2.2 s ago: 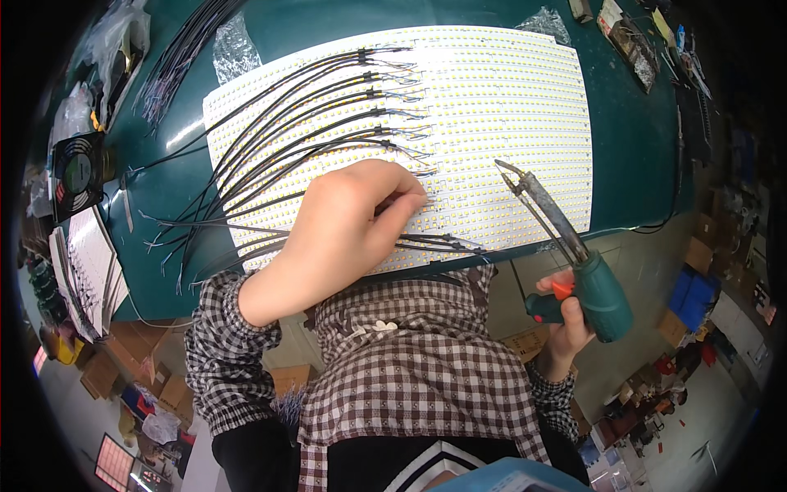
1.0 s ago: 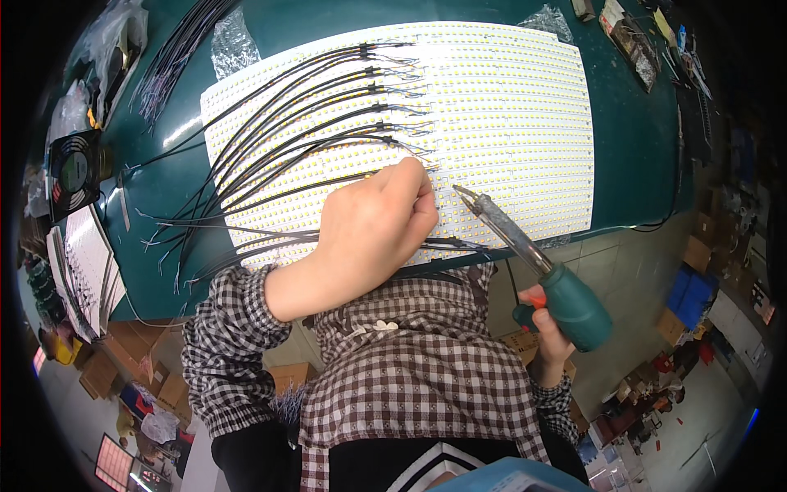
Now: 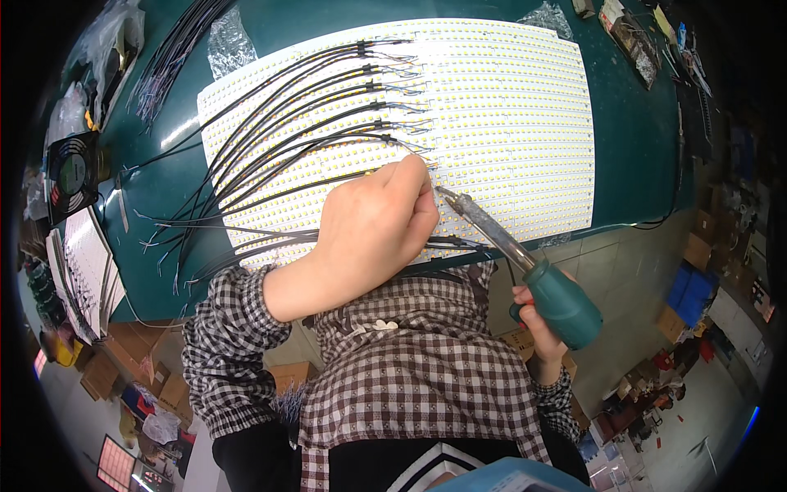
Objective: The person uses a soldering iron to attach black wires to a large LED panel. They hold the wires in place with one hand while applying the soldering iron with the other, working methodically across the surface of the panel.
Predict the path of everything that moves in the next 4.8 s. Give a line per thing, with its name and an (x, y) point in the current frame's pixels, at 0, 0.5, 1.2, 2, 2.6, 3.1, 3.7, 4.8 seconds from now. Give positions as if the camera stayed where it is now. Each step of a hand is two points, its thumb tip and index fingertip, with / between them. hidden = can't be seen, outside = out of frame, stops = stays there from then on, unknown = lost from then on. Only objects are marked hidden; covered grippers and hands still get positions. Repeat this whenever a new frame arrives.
green soldering gun: (539, 272) (545, 272) (556, 258) (545, 269) (542, 270) (539, 270) (550, 267) (579, 255)
black two-lead wire: (285, 234) (285, 234) (285, 234) (285, 234) (285, 234) (285, 234) (285, 234) (285, 216)
right hand: (506, 307)/(522, 284) (512, 308)/(525, 286) (529, 294)/(537, 269) (516, 302)/(527, 283) (512, 304)/(524, 283) (511, 304)/(522, 286) (522, 301)/(529, 285) (562, 294)/(566, 258)

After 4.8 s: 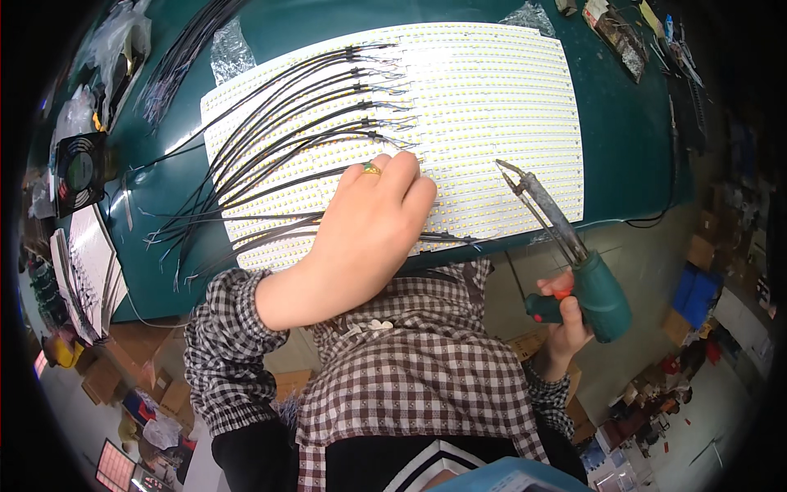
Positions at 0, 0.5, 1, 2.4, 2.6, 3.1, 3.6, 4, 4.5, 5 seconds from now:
green soldering gun: (582, 261) (579, 261) (570, 268) (546, 280) (551, 280) (560, 279) (549, 281) (543, 282) (539, 280) (535, 281)
right hand: (565, 300)/(568, 264) (559, 301)/(564, 264) (552, 304)/(553, 270) (518, 312)/(526, 294) (521, 313)/(529, 295) (530, 313)/(539, 288) (520, 315)/(527, 298) (513, 316)/(528, 288) (508, 315)/(528, 281) (505, 315)/(526, 283)

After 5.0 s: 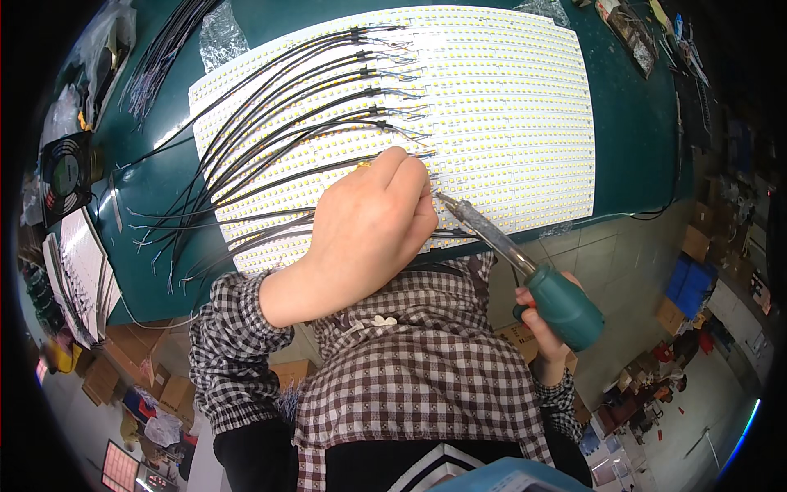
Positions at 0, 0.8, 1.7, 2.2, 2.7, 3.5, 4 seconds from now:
green soldering gun: (539, 276) (558, 271) (551, 273) (544, 274) (541, 274) (585, 264) (597, 268)
black two-lead wire: (280, 211) (280, 212) (280, 206) (280, 205) (281, 205) (287, 188) (287, 188)
right hand: (509, 310)/(530, 277) (530, 306)/(539, 280) (521, 309)/(531, 289) (513, 308)/(531, 281) (510, 309)/(531, 274) (565, 307)/(567, 267) (580, 303)/(583, 263)

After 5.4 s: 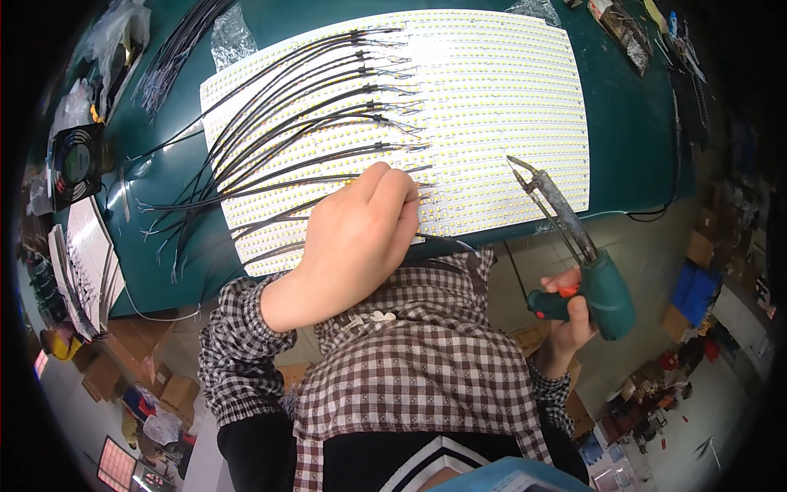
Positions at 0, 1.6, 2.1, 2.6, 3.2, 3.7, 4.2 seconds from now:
green soldering gun: (590, 261) (536, 280) (534, 278) (533, 278) (539, 276) (555, 272) (546, 274)
right hand: (573, 301)/(576, 262) (510, 313)/(526, 284) (506, 312)/(521, 287) (506, 310)/(519, 289) (510, 309)/(522, 290) (525, 311)/(543, 274) (519, 307)/(527, 289)

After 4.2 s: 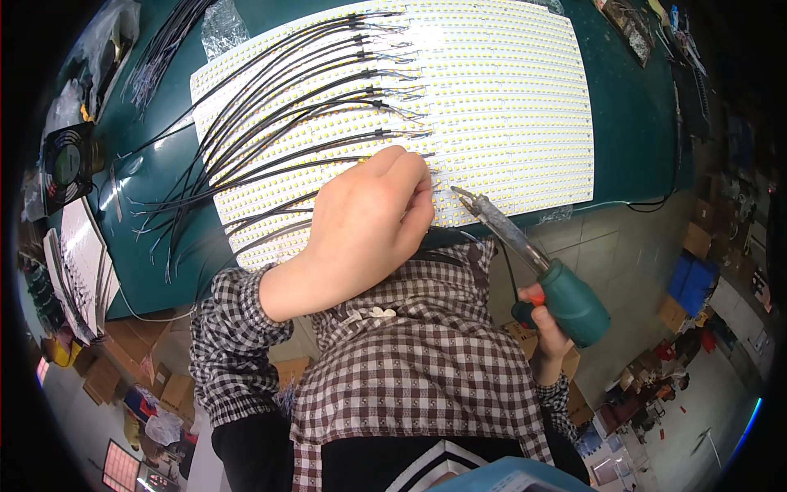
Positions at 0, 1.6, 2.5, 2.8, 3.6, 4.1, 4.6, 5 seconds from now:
green soldering gun: (550, 271) (546, 268) (586, 262) (580, 263) (546, 280) (538, 278) (534, 278) (542, 278)
left hand: (420, 197)/(416, 194) (421, 194)/(416, 191) (421, 228)/(428, 219) (410, 210)/(406, 204) (412, 214)/(408, 208) stops
right hand: (522, 305)/(530, 286) (517, 303)/(526, 284) (565, 303)/(571, 265) (562, 305)/(570, 265) (520, 313)/(526, 294) (508, 314)/(527, 283) (507, 314)/(525, 281) (512, 313)/(524, 290)

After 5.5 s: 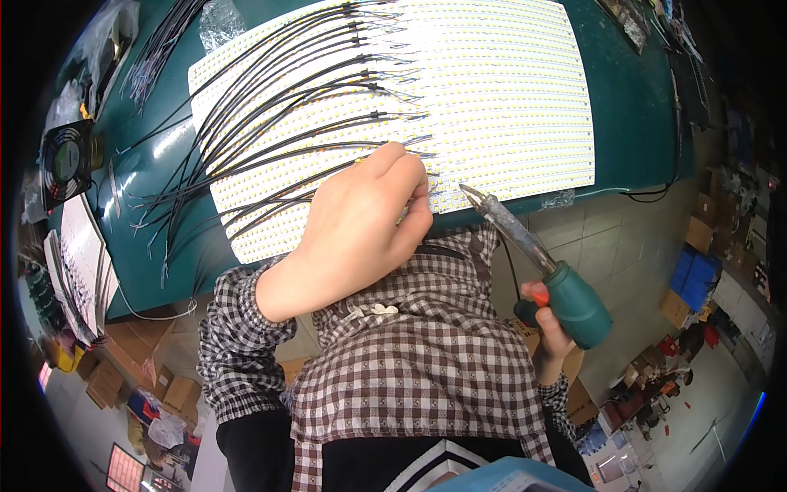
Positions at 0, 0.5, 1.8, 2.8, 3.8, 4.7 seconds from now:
green soldering gun: (557, 272) (545, 273) (540, 272) (561, 268) (640, 218) (616, 253)
black two-lead wire: (296, 199) (296, 198) hidden (298, 200) (269, 209) (269, 209)
black two-lead wire: hidden hidden hidden hidden outside (272, 180)
right hand: (526, 307)/(531, 286) (517, 309)/(529, 285) (513, 307)/(528, 280) (533, 301)/(538, 280) (634, 249)/(623, 221) (602, 296)/(596, 251)

